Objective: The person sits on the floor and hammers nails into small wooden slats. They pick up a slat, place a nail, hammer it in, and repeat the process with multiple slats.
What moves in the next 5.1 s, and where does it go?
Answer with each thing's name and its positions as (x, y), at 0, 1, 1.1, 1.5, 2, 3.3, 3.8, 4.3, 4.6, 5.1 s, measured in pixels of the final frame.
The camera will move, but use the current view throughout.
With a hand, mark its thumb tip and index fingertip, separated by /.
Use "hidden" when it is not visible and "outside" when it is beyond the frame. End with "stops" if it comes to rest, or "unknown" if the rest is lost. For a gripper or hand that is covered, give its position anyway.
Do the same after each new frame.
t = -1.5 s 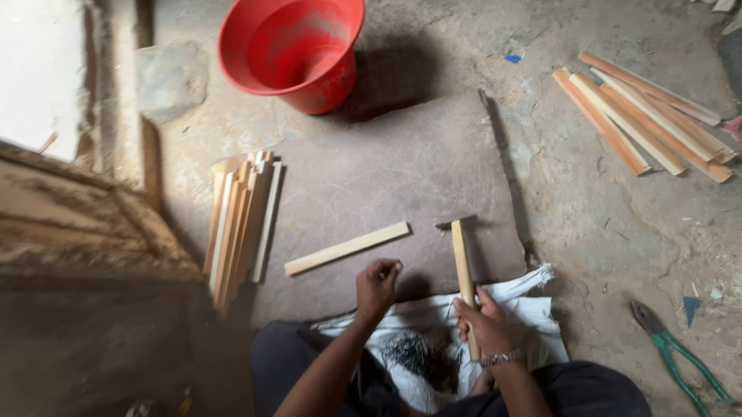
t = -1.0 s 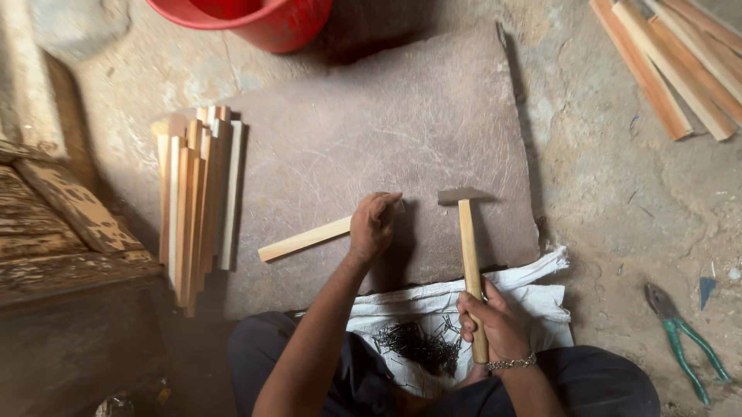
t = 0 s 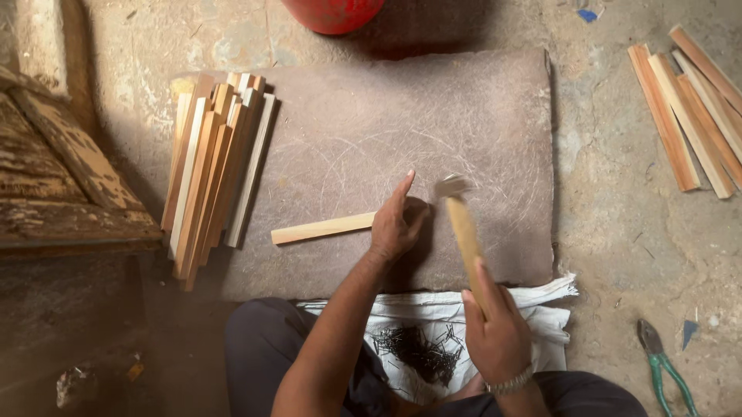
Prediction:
hammer with wooden handle: (466, 241) (486, 282) (483, 283) (477, 282) (470, 267) (476, 284) (478, 282) (478, 247) (458, 239) (470, 268)
pale wooden slat: (345, 225) (376, 210) (363, 222) (363, 241) (351, 226) stops
left hand: (424, 212)/(408, 171) (340, 180)/(321, 167) (310, 196)/(286, 188) (359, 249)/(344, 232) (403, 310)/(398, 299) (420, 208)/(423, 203) (419, 203)/(422, 201) (423, 210)/(418, 181) (420, 209)/(407, 168) (407, 213)/(403, 178)
right hand: (467, 293)/(482, 263) (472, 327)/(494, 297) (471, 327)/(492, 297) (469, 327)/(490, 298) (461, 315)/(480, 285) (467, 320)/(483, 284) (469, 317)/(487, 284) (465, 302)/(485, 274) (460, 293)/(472, 260) (461, 313)/(483, 282)

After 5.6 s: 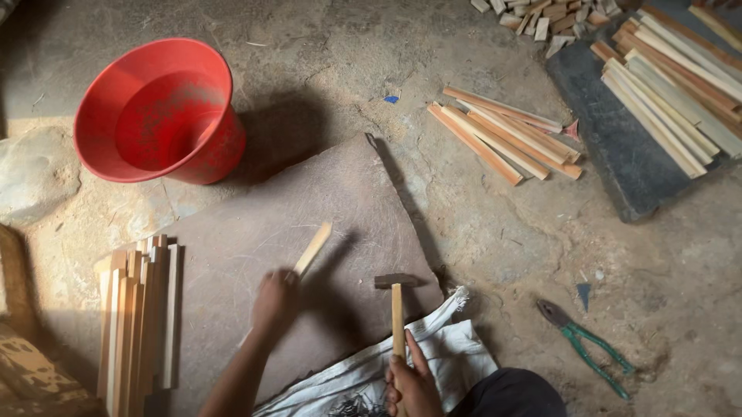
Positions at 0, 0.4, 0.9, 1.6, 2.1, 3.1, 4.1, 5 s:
hammer with wooden handle: (398, 324) (412, 336) (421, 327) (422, 326) (406, 337) (394, 336) (394, 337) (392, 326)
pale wooden slat: (292, 276) (497, 168) hidden hidden (525, 167) stops
orange and cream wooden slat: (172, 315) (172, 315) (174, 300) (177, 298) (273, 306) stops
left hand: (296, 280)/(297, 280) (435, 224)/(419, 201) (176, 327)/(167, 330) (179, 326)/(171, 324) (254, 325)/(262, 325) outside (348, 399)/(346, 395) (332, 273)/(332, 269)
right hand: (395, 360)/(407, 335) (409, 370)/(423, 343) (419, 366)/(426, 335) (421, 364)/(432, 334) (403, 366)/(416, 338) (396, 381)/(401, 343) (394, 378)/(403, 338) (393, 372)/(404, 334)

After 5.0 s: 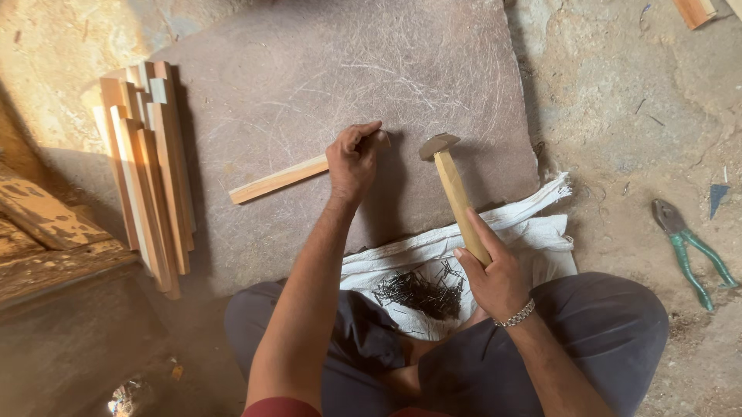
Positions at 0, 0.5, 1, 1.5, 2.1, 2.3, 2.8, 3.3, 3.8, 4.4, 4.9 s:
hammer with wooden handle: (457, 199) (457, 197) (427, 177) (413, 175) (486, 191) (481, 198) (454, 194) (436, 188) (467, 237) (474, 234) (477, 225)
orange and cream wooden slat: (308, 169) (308, 169) (308, 169) (308, 169) (371, 79) (341, 120) (298, 188) stops
left hand: (381, 131)/(381, 125) (380, 129)/(383, 126) (387, 138)/(361, 99) (373, 146)/(353, 100) (377, 101)/(364, 80) (271, 106)/(244, 84) (399, 286)/(394, 269) (439, 325)/(435, 320) (403, 263)/(401, 259) (368, 148)/(368, 144) (368, 142)/(369, 139)
right hand: (455, 249)/(471, 209) (454, 247)/(471, 207) (430, 228)/(438, 192) (430, 227)/(434, 192) (475, 244)/(494, 207) (472, 247)/(490, 211) (456, 247)/(467, 208) (440, 239)/(446, 200) (463, 270)/(476, 228) (471, 260)/(478, 221) (475, 257)/(483, 218)

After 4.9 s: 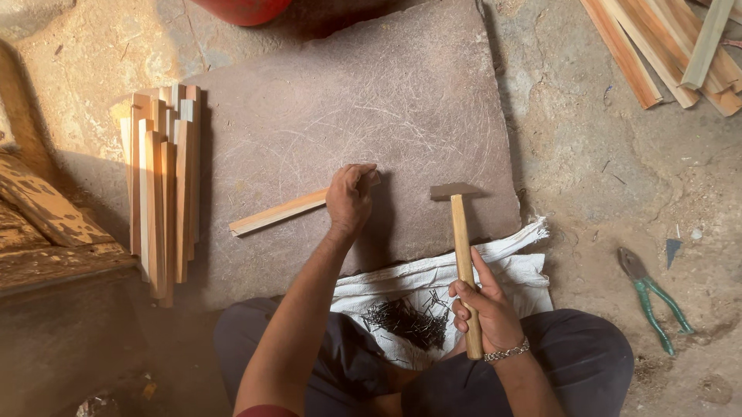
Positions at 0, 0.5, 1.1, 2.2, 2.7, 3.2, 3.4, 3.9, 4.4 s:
hammer with wooden handle: (464, 257) (417, 220) (398, 205) (434, 263) (470, 245) (467, 236) (467, 242) (452, 255) (466, 265)
orange and cream wooden slat: (303, 205) (303, 205) (303, 205) (676, 29) hidden hidden hidden hidden outside
pair of orange wooden slats: hidden hidden hidden hidden (159, 182) (167, 187) (166, 193) (224, 200) (341, 189)
left hand: (370, 173)/(371, 170) (377, 180)/(357, 148) (369, 180)/(345, 142) (569, 82)/(547, 30) (193, 183)/(138, 176) (198, 198)/(157, 193) (184, 202)/(169, 207) (241, 183)/(230, 184) (368, 195)/(362, 174)
right hand: (461, 286)/(470, 251) (420, 272)/(430, 234) (411, 252)/(416, 219) (426, 300)/(441, 268) (455, 272)/(476, 240) (459, 267)/(482, 238) (458, 276)/(477, 247) (444, 289)/(461, 256) (458, 292)/(473, 257)

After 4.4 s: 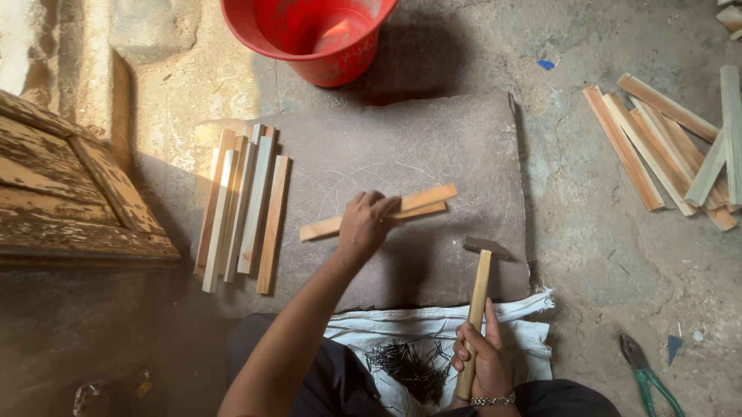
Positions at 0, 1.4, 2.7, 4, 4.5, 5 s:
hammer with wooden handle: (478, 303) (483, 292) (481, 300) (484, 286) (487, 252) (502, 241)
pair of orange wooden slats: (378, 213) (389, 235) (378, 227) stops
left hand: (400, 223)/(398, 204) (389, 253)/(388, 219) (422, 384)/(422, 385) (437, 209)/(445, 206) (445, 217)/(443, 192) (442, 216)/(428, 179)
right hand: (468, 326)/(485, 299) (466, 312)/(493, 287) (468, 319)/(487, 292) (473, 306)/(489, 280) (474, 297)/(495, 269) (484, 285)/(506, 261)

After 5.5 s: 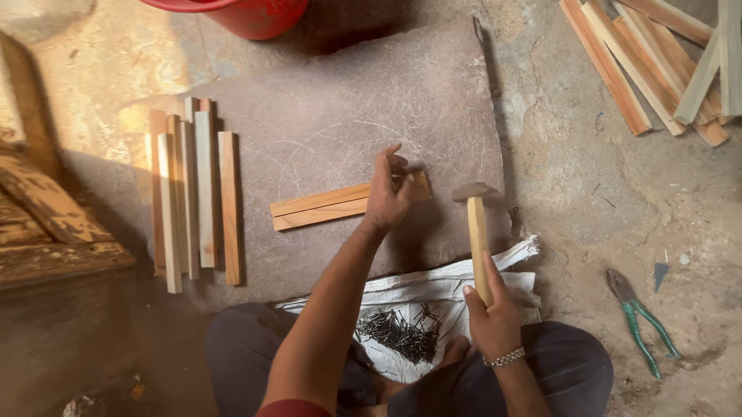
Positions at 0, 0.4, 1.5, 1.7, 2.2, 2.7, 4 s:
hammer with wooden handle: (479, 243) (480, 258) (483, 253) (486, 254) (485, 248) (474, 259) (478, 257)
left hand: (410, 176)/(402, 146) (400, 350)/(406, 345) (407, 322)/(416, 320) (417, 212)/(417, 215) (416, 183)/(418, 180) (476, 213)/(470, 179) (402, 292)/(405, 289)

